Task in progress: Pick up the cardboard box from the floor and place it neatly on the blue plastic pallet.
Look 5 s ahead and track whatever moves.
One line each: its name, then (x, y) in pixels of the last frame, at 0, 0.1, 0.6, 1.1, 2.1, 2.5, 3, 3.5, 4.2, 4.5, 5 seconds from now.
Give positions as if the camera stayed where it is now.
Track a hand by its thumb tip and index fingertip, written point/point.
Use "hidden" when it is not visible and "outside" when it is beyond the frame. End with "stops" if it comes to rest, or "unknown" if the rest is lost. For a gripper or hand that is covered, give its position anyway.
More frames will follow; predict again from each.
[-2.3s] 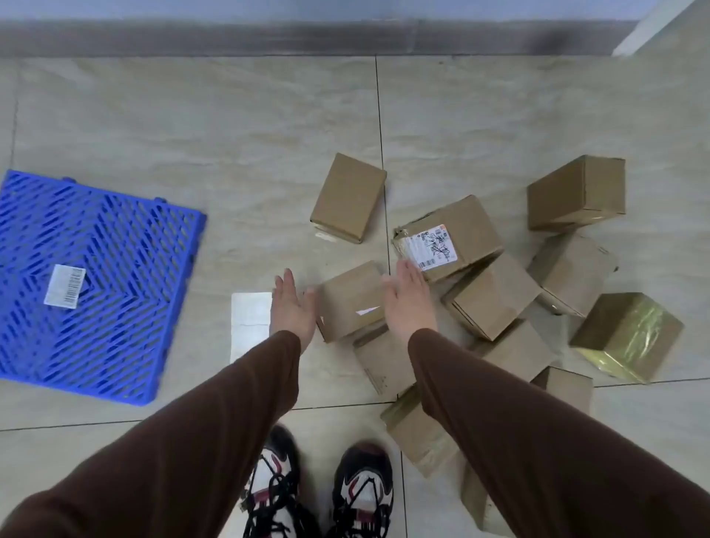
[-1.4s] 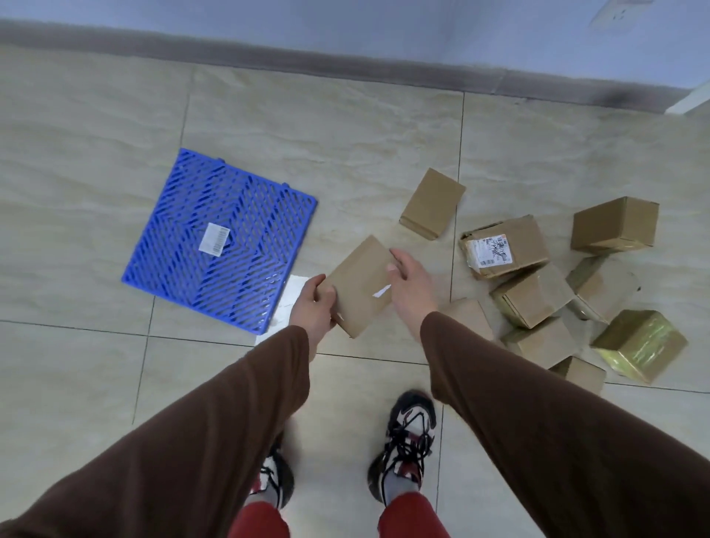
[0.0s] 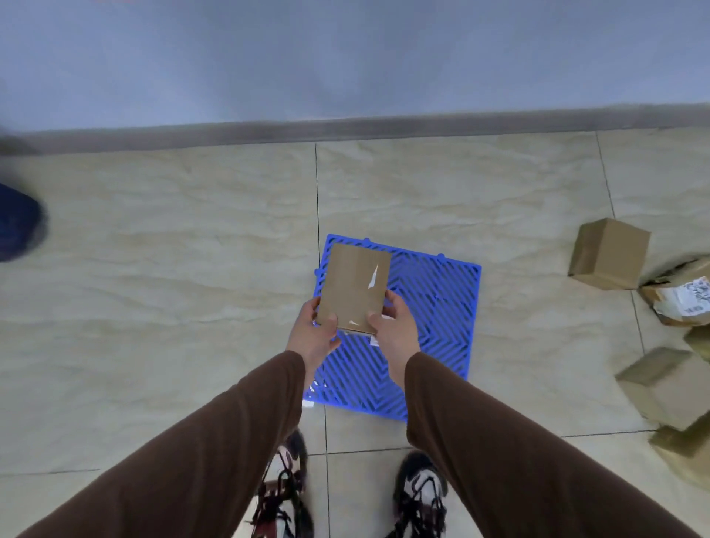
cardboard box with white label scrap: (354, 288) (350, 281) (346, 266) stops
plain brown cardboard box: (611, 254) (611, 254) (611, 254) (611, 254) (611, 254) (611, 254) (611, 254) (611, 254) (642, 264) (634, 282) (551, 349)
left hand: (334, 315)/(325, 299) (331, 306)/(323, 290) (329, 288)/(320, 275) (337, 313)/(312, 290) outside/(661, 422) outside/(688, 339) (697, 280)/(647, 261) (603, 229)/(576, 211) (631, 250)/(605, 241) (622, 272)/(597, 257) (528, 339)/(509, 318)
right hand: (371, 315)/(380, 292) (365, 307)/(375, 283) (362, 293)/(368, 268) (419, 323)/(435, 309) outside outside outside (683, 235)/(694, 224) (676, 252)/(653, 248) (675, 271)/(651, 259) (587, 341)/(571, 316)

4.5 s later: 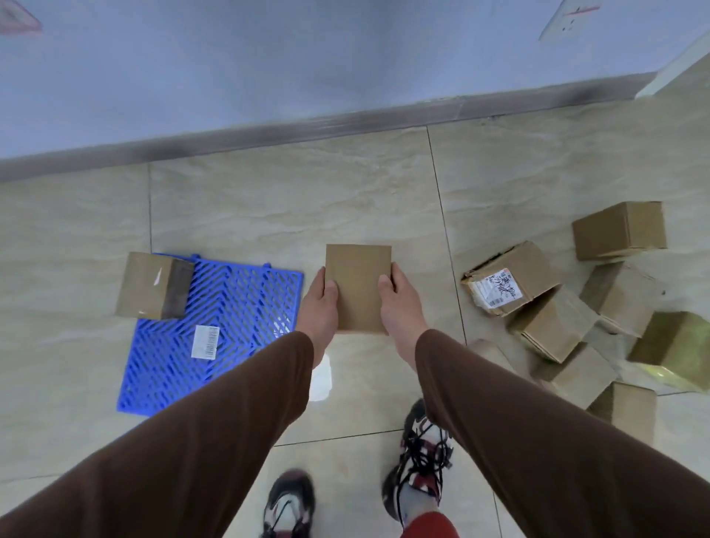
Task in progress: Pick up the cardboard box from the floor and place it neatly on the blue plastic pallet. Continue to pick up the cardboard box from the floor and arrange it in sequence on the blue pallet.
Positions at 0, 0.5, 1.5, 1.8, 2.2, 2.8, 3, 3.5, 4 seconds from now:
plain brown cardboard box: (358, 287) (236, 361) (203, 300) (204, 288) stops
left hand: (329, 281)/(328, 266) (198, 355)/(207, 334) (186, 320)/(187, 316) (193, 315)/(192, 308) (194, 315)/(190, 313) (171, 338)/(163, 325) (189, 376)/(182, 348) outside/(394, 477) (643, 529)/(585, 460)
right hand: (386, 276)/(387, 263) (259, 353)/(270, 327) (213, 305)/(230, 293) (217, 296)/(227, 283) (218, 295)/(228, 282) (220, 331)/(255, 321) (254, 400)/(290, 385) outside outside

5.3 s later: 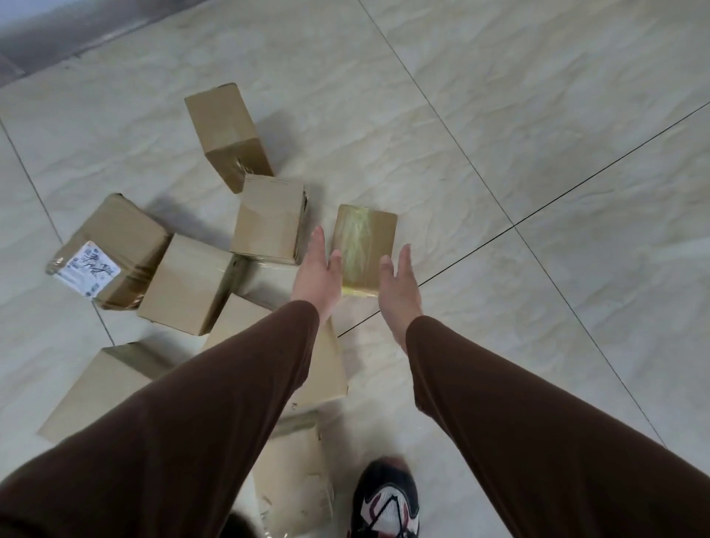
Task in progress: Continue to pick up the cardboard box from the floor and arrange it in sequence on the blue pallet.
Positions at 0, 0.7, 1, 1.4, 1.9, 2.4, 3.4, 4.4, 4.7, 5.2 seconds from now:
cardboard box with yellow tape: (364, 249) (285, 290) (12, 402) outside outside outside outside outside stops
left hand: (336, 250)/(317, 227) (232, 313)/(236, 279) outside outside unknown
right hand: (388, 254)/(409, 242) (324, 315)/(316, 290) (66, 441)/(80, 392) outside outside outside outside outside outside (22, 465)/(106, 412)

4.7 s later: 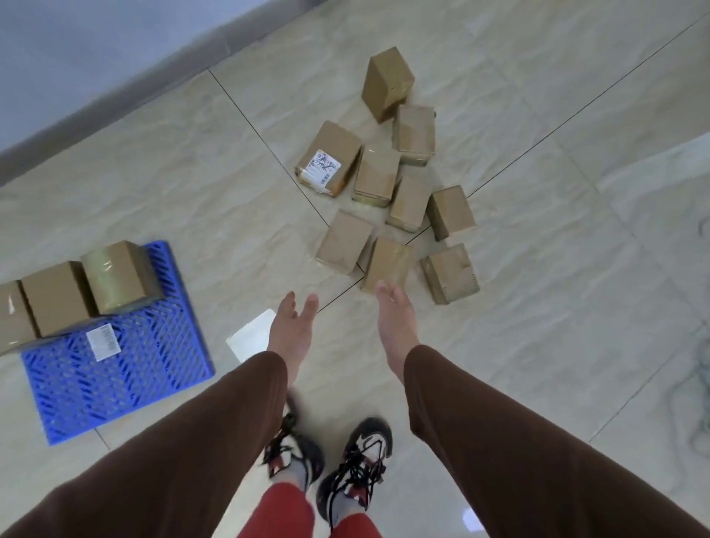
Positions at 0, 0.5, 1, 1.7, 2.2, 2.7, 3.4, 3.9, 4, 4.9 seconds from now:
pale cardboard box with small printed marks: (344, 241) (344, 241) (344, 241) (260, 270) (123, 350) (30, 389) (42, 386) stops
left hand: (312, 294)/(291, 290) (286, 254)/(261, 243) (324, 232)/(305, 235) (230, 275)/(227, 269) (69, 376)/(81, 361) outside (7, 414)/(17, 402) outside outside (181, 397)/(177, 377)
right hand: (380, 283)/(382, 279) (392, 213)/(408, 201) (355, 219)/(365, 212) (274, 246)/(271, 228) (127, 338)/(137, 333) (37, 393)/(34, 368) (47, 397)/(57, 373) (50, 394)/(74, 365) (44, 396)/(72, 365) (272, 387)/(299, 362)

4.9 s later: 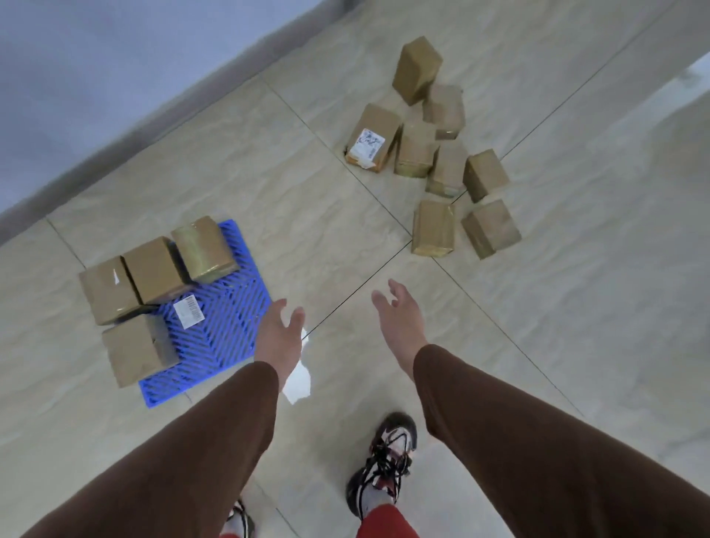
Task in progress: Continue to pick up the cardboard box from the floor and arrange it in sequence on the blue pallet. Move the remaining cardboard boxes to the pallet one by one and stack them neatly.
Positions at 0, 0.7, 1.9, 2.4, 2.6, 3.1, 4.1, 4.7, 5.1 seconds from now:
cardboard box with shiny clear tape: (434, 227) (434, 227) (400, 221) (278, 258) (231, 295) (183, 325) stops
left hand: (299, 308)/(286, 300) (387, 229)/(370, 224) (387, 218)/(378, 216) (259, 274)/(252, 259) (207, 315)/(204, 300) (168, 348)/(169, 344) (175, 351)/(186, 354) (163, 343)/(164, 346) (210, 265)/(216, 267)
right hand: (376, 290)/(390, 277) (461, 212)/(460, 213) (423, 209)/(410, 216) (299, 245)/(286, 243) (250, 281)/(246, 281) (196, 318)/(195, 308) (200, 323)/(204, 316) (230, 306)/(245, 301) (312, 245)/(326, 248)

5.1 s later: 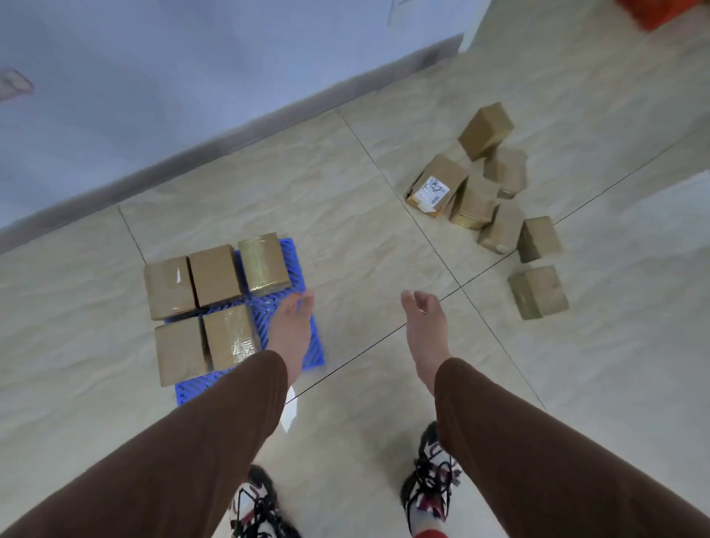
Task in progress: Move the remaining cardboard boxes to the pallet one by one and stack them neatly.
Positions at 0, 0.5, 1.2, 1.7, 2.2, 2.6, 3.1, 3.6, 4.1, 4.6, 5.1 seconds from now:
worn cardboard box with shipping label: (436, 185) (436, 185) (436, 185) (436, 185) (423, 181) (403, 209) (340, 305) (283, 333) (279, 322) (277, 319) (275, 317)
left hand: (306, 292)/(304, 292) (420, 262)/(399, 264) (409, 197)/(382, 194) (411, 188)/(388, 200) (413, 184)/(411, 189) (378, 207)/(368, 199) (315, 297)/(300, 291) (281, 354)/(266, 352) (276, 345)/(275, 345) stops
right hand: (405, 289)/(410, 292) (507, 251)/(500, 256) (485, 164)/(489, 165) (449, 155)/(454, 149) (441, 152)/(440, 155) (427, 183)/(432, 175) (361, 295)/(368, 288) (299, 340)/(305, 343) (294, 331)/(297, 332) stops

